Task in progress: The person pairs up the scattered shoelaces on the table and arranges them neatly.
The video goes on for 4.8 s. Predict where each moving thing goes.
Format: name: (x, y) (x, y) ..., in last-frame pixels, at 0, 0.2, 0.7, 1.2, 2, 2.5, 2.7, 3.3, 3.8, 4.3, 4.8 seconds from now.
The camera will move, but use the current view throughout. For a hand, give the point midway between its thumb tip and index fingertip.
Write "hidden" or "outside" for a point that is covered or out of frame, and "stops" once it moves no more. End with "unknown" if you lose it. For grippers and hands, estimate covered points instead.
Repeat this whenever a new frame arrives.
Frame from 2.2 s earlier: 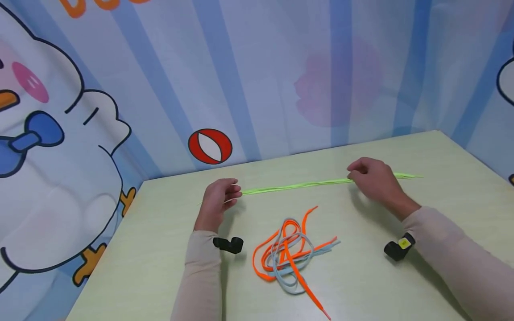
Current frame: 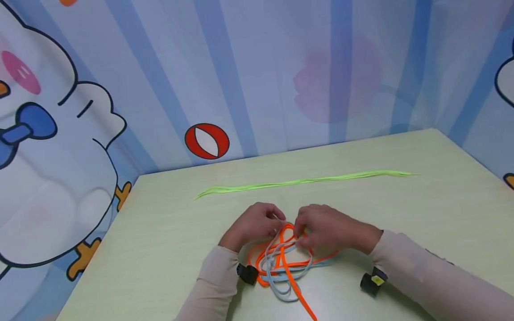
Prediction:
light blue shoelace: (289, 263) (291, 258) (294, 241) (297, 223) (311, 196) (318, 187) (314, 187) (307, 191) (306, 189) (302, 189) (295, 186)
light blue shoelace: (271, 270) (271, 269) (273, 266) (275, 267) (275, 263) stops
left hand: (282, 218) (283, 221) (282, 221) (285, 225) (287, 223) (284, 217) (284, 206) (295, 197) (300, 199) (295, 199) (274, 194)
right hand: (295, 235) (297, 234) (298, 223) (299, 208) (315, 183) (322, 174) (318, 176) (310, 181) stops

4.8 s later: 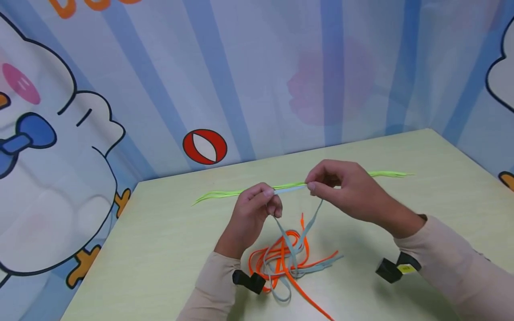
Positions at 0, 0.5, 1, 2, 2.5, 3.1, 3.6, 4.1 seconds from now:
light blue shoelace: (291, 189) (286, 188) (286, 187) (287, 183) (285, 183) (281, 183) stops
left hand: (270, 197) (261, 192) (256, 192) (242, 189) (239, 189) (228, 187) (225, 188) (217, 187)
right hand: (304, 185) (306, 184) (309, 182) (312, 180) (314, 179) (318, 178) (321, 176) (324, 176)

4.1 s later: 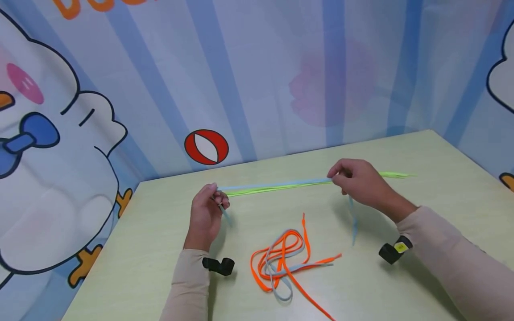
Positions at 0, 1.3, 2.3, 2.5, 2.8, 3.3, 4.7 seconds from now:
light blue shoelace: (281, 184) (281, 186) (293, 192) (293, 194) (295, 199) stops
left hand: (219, 187) (208, 188) (219, 198) (218, 200) (217, 202) (212, 204) (209, 201)
right hand: (325, 177) (339, 177) (356, 177) (359, 179) (361, 180) (365, 182) (377, 182)

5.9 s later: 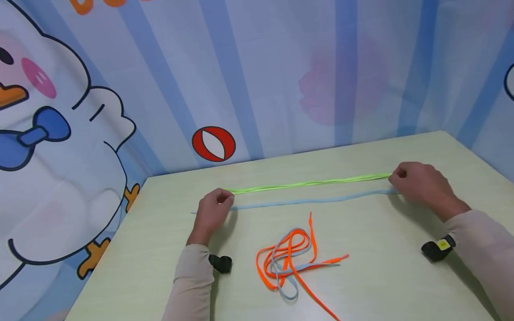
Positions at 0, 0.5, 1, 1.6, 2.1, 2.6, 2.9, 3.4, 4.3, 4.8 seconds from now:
light blue shoelace: (279, 261) (279, 261) (279, 261) (279, 259) (279, 250) (283, 240) (284, 235) (287, 234) (298, 219) (307, 218)
left hand: (234, 194) (250, 198) (271, 210) (286, 230) (291, 225) (290, 220) (288, 215) (292, 214) (297, 211) (300, 214)
right hand: (383, 176) (375, 178) (366, 182) (355, 188) (344, 195) (325, 211) (319, 217) (306, 233) (309, 233) (313, 228)

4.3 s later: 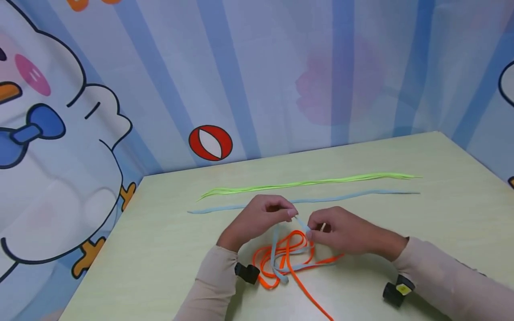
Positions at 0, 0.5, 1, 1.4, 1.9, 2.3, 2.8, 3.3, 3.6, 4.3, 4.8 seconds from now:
light blue shoelace: (294, 218) (303, 218) (304, 213) (307, 214) (304, 210) (302, 205) (301, 199) (300, 196) (298, 194) (295, 185) (292, 181)
left hand: (292, 210) (295, 213) (298, 208) (295, 214) (286, 209) (273, 204) (263, 203) (252, 205) (247, 204) (228, 189) (225, 186)
right hand: (304, 232) (308, 227) (315, 217) (317, 214) (320, 211) (324, 206) (330, 198) (336, 191) (337, 188) (345, 185) (348, 180)

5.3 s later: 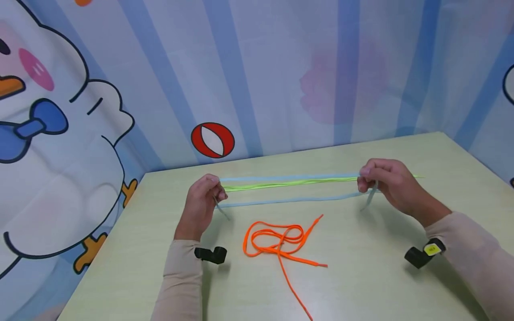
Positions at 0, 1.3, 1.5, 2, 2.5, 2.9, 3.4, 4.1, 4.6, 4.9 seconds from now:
light blue shoelace: (292, 177) (296, 177) (295, 179) (294, 183) (294, 188) (297, 192) (298, 196) stops
left hand: (220, 181) (218, 182) (215, 184) (210, 186) (208, 191) (209, 193) stops
right hand: (355, 177) (363, 171) (364, 171) (364, 173) (368, 173) (372, 172) (374, 178) (380, 181) (384, 181) (385, 181)

